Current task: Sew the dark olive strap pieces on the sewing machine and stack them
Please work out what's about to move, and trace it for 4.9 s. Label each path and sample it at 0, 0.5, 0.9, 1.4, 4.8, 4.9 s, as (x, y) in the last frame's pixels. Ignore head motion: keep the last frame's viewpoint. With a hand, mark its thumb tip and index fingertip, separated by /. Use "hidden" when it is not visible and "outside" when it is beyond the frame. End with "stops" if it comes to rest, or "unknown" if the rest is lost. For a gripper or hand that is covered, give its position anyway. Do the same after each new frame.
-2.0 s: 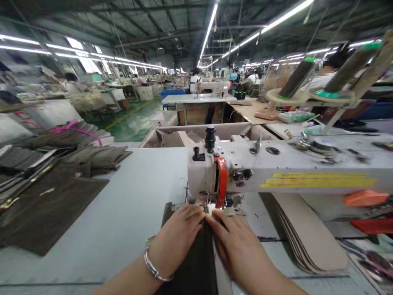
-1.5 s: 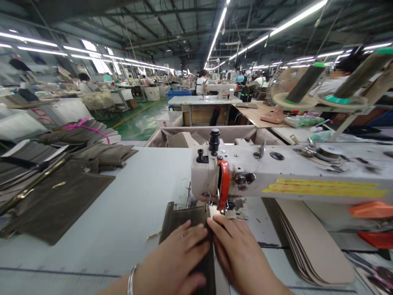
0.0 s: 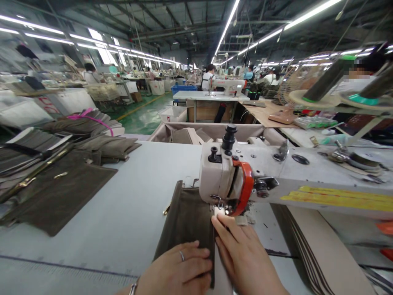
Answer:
dark olive zippered fabric panel: (189, 229) (189, 209) (188, 197) (190, 184) (189, 137) (189, 137)
dark olive zippered fabric panel: (66, 194) (66, 194) (66, 194) (66, 194) (85, 236) (87, 237)
beige rounded strip: (221, 250) (216, 233) (213, 218) (210, 205) hidden hidden
left hand: (210, 284)/(213, 282) (212, 256)/(217, 255) (210, 234)/(213, 233) (209, 215)/(213, 217) (133, 195)/(138, 189) (135, 196)/(140, 187)

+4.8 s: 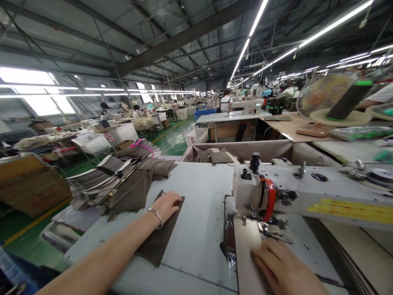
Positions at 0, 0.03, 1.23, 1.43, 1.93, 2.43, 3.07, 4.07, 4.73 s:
dark olive zippered fabric panel: (160, 229) (161, 230) (244, 254) (245, 254) (244, 251) (245, 248) (237, 235) (230, 206) (230, 194)
beige rounded strip: (251, 264) (251, 264) (267, 287) (267, 287) (266, 284) (264, 280) (263, 271) (250, 237) (246, 224)
left hand: (177, 206)/(179, 202) (178, 208)/(181, 200) (241, 221)/(243, 223) (241, 221)/(245, 221) (239, 223)/(244, 224) (243, 241)/(249, 234) outside (247, 253)/(252, 253) (240, 224)/(245, 228)

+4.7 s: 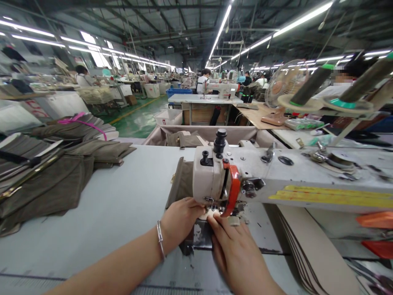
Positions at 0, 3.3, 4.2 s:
dark olive zippered fabric panel: (52, 188) outside (75, 289)
beige rounded strip: hidden (210, 226) (211, 238)
left hand: (201, 212)/(206, 214) (88, 182)/(84, 178) (132, 237)/(140, 235)

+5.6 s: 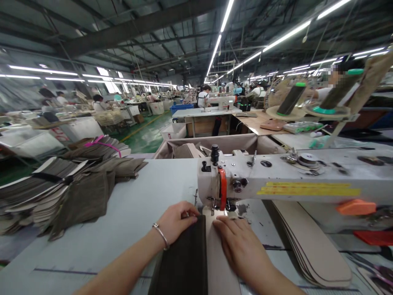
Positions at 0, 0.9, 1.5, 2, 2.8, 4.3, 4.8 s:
dark olive zippered fabric panel: (185, 258) (199, 260) (200, 259) (196, 247) (194, 224) (190, 192) (190, 189)
beige rounded strip: (218, 258) (228, 266) (226, 268) (227, 263) (223, 245) (214, 215) (213, 214)
left hand: (195, 218)/(197, 216) (207, 216)/(211, 215) (209, 230)/(217, 224) unknown
right hand: (226, 237)/(214, 224) (226, 237)/(215, 221) (227, 237)/(214, 223) (225, 238)/(215, 223) (225, 237)/(215, 223) (225, 236)/(215, 219) (265, 244)/(257, 231)

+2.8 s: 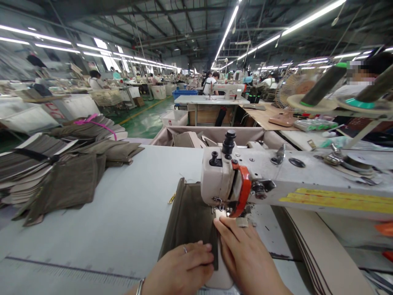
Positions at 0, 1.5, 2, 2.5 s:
dark olive zippered fabric panel: (192, 221) (190, 185) (189, 182) hidden
beige rounded strip: (221, 244) (215, 211) (214, 210) hidden
left hand: (210, 275)/(217, 273) (207, 211)/(214, 214) (205, 210)/(212, 209) (201, 206)/(207, 196)
right hand: (226, 239)/(215, 223) (226, 238)/(216, 218) (274, 253)/(265, 238) (314, 252)/(331, 228)

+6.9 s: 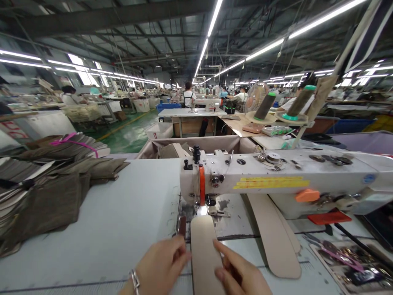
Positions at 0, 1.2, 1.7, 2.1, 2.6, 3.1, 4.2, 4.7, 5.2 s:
dark olive zippered fabric panel: (49, 203) (49, 203) (37, 212) (28, 228) (124, 265) (176, 251) (182, 244) (179, 243) (176, 232)
beige rounded strip: (206, 258) hidden hidden hidden (199, 247) (206, 257) (207, 256) (207, 254) (207, 250)
left hand: (190, 247)/(192, 252) (163, 216)/(169, 209) (87, 207)/(82, 205) (68, 215)/(82, 201) (144, 223)/(144, 217) (192, 218)/(194, 217) (193, 227)/(200, 222) (192, 244)/(201, 227) (189, 281)/(200, 269)

